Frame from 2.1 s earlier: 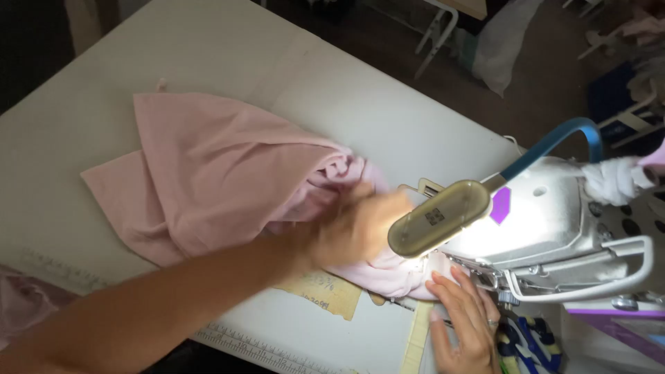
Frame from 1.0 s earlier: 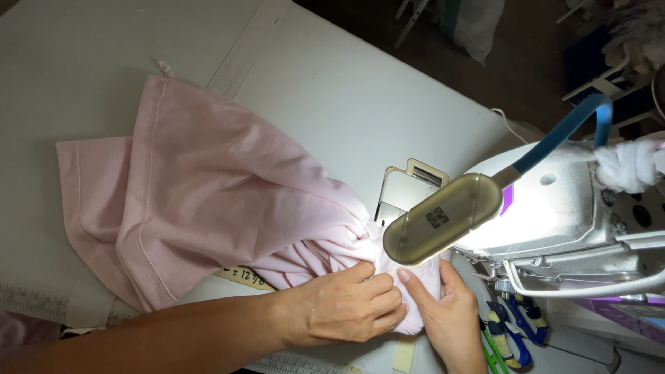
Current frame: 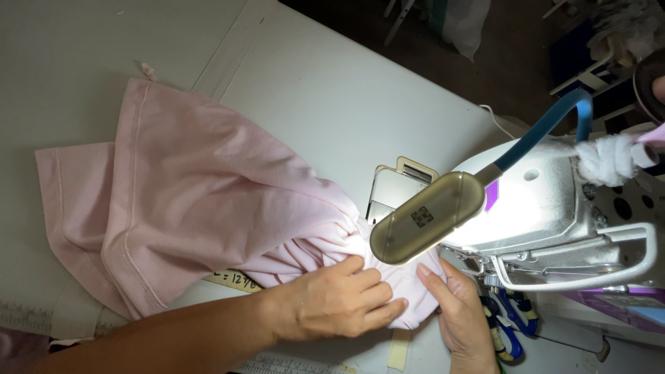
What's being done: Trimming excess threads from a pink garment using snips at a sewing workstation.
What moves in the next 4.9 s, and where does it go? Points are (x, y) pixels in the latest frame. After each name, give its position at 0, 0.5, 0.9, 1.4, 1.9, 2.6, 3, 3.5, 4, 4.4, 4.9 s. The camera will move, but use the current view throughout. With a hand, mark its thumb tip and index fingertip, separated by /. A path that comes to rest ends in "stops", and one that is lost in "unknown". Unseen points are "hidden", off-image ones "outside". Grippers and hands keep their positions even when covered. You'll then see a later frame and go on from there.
pink garment: (218, 203) (225, 187) (221, 180) (225, 183) (251, 247) (223, 234) (223, 248) (229, 263) (232, 264) (229, 263) (233, 257)
left hand: (391, 302)/(394, 303) (354, 279)/(345, 285) (350, 238)/(322, 235) (371, 295)/(373, 242) outside (381, 249)/(369, 258) outside/(362, 315) (404, 370)/(372, 312) (422, 351)/(414, 287) (423, 345)/(411, 289) (425, 342)/(414, 282)
right hand: (419, 270)/(409, 259) (402, 300)/(403, 273) (402, 295)/(421, 266) (445, 273)/(436, 264) (422, 336)/(419, 301) (451, 343)/(428, 329) (452, 345)/(429, 333) (437, 341)/(417, 323) (439, 351)/(418, 332) (439, 342)/(416, 330) (434, 340)/(416, 326)

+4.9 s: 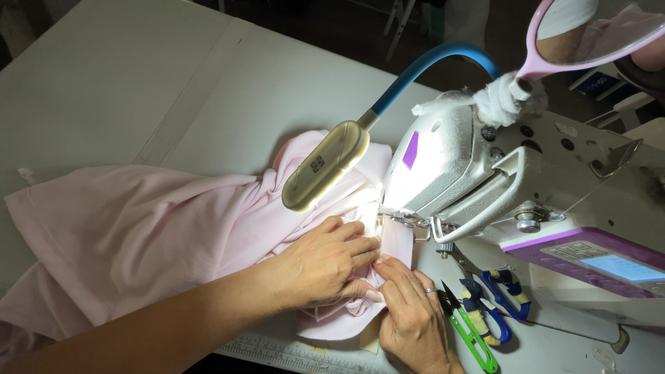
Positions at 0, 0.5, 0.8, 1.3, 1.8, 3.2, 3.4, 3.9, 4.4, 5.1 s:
left hand: (380, 300)/(375, 252) (383, 296)/(377, 248) (372, 320)/(354, 270) (365, 310)/(356, 254) (366, 300)/(352, 249) (346, 334)/(331, 292) (344, 335)/(330, 291) (357, 334)/(357, 273) (356, 342)/(369, 266) (358, 325)/(371, 256)
right hand: (397, 304)/(379, 292) (399, 301)/(381, 284) (404, 296)/(382, 286) (398, 288)/(377, 269) (398, 279)/(376, 258) (400, 335)/(380, 325) (395, 330)/(371, 318) (402, 328)/(374, 306) (396, 324)/(375, 307) (398, 314)/(378, 302)

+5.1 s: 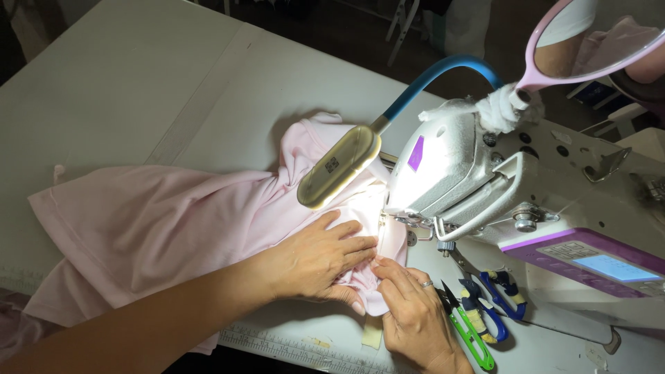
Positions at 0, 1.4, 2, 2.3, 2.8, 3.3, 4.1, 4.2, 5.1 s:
pink garment: (218, 226) (218, 212) (218, 206) (217, 198) (211, 202) (211, 228) (215, 239) (211, 233) (213, 220)
left hand: (361, 313)/(374, 250) (365, 268)/(365, 229) (366, 257)/(366, 221) (365, 211)/(347, 218) (366, 154)/(385, 149) (371, 284)/(366, 291) (363, 280)/(359, 275) (356, 274)/(356, 272) (340, 260)/(347, 256)
right hand: (399, 305)/(380, 293) (391, 268)/(377, 255) (395, 266)/(380, 256) (401, 266)/(382, 255) (378, 271)/(390, 252) (391, 252)/(381, 255) (400, 254)/(394, 250) (410, 253)/(389, 266) (374, 299)/(376, 302)

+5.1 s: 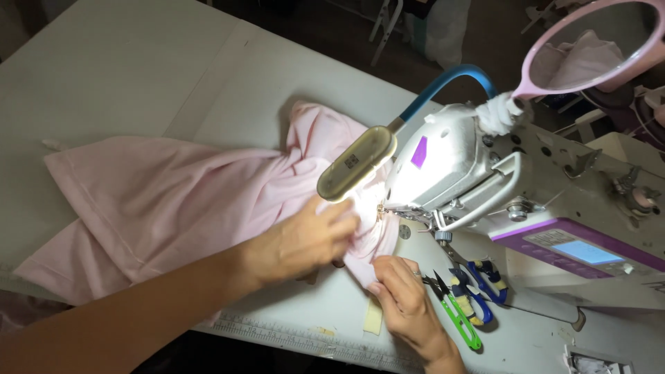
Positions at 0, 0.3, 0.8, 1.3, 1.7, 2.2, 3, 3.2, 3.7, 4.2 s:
pink garment: (218, 208) (236, 242) (228, 228) (228, 230) (233, 225) (234, 228) (237, 226) (235, 224) stops
left hand: (338, 248)/(345, 245) (377, 313)/(374, 307) (346, 268)/(358, 262) (360, 303)/(344, 261) (371, 293)/(370, 245) (370, 299)/(370, 254) (376, 303)/(379, 249) stops
right hand: (371, 282)/(372, 286) (391, 289)/(384, 272) (407, 301)/(388, 293) (403, 293)/(384, 285) (399, 291)/(386, 290) (402, 294)/(388, 293) (380, 288)/(390, 288) (380, 284)/(393, 268) (374, 279)/(389, 253) (377, 278)/(389, 247)

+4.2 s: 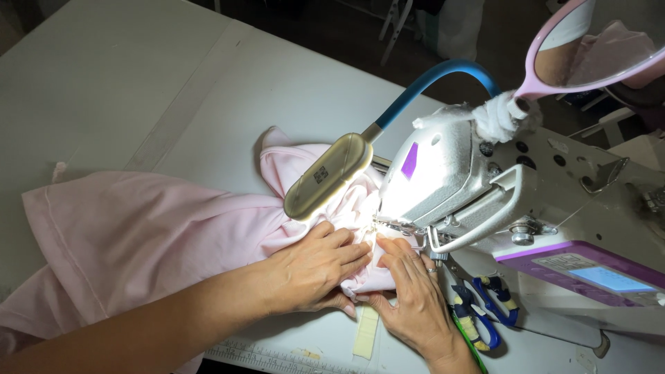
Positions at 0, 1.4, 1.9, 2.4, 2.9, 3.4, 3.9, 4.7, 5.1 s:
left hand: (362, 319)/(364, 258) (364, 312)/(369, 254) (364, 309)/(366, 252) (360, 313)/(357, 261) (358, 311)/(359, 261) (361, 308)/(360, 259) (352, 280)/(351, 272) (341, 285)/(365, 271) (345, 283)/(349, 263)
right hand: (366, 290)/(379, 257) (367, 289)/(381, 260) (370, 284)/(383, 259) (399, 294)/(376, 281) (397, 290)/(376, 275) (398, 291)/(377, 271) (401, 287)/(379, 270) (383, 300)/(372, 301) (387, 303)/(372, 304)

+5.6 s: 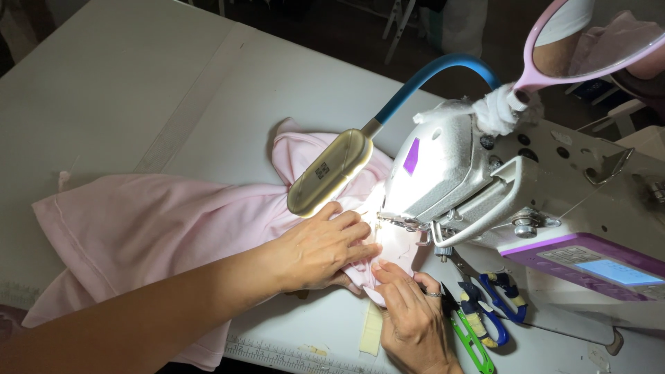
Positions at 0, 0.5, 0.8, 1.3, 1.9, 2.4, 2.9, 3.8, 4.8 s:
left hand: (364, 295)/(373, 249) (359, 264)/(378, 246) (362, 293)/(377, 241) (356, 250)/(352, 239) (360, 245)/(361, 240) (364, 278)/(377, 270) (362, 263)/(352, 261) (359, 272)/(374, 256) (365, 277)/(377, 247)
right hand: (393, 297)/(376, 295) (393, 297)/(377, 292) (392, 289)/(376, 284) (402, 280)/(378, 260) (402, 271)/(379, 250) (399, 288)/(378, 287) (416, 284)/(388, 281) (414, 299)/(376, 265) (410, 292)/(380, 258)

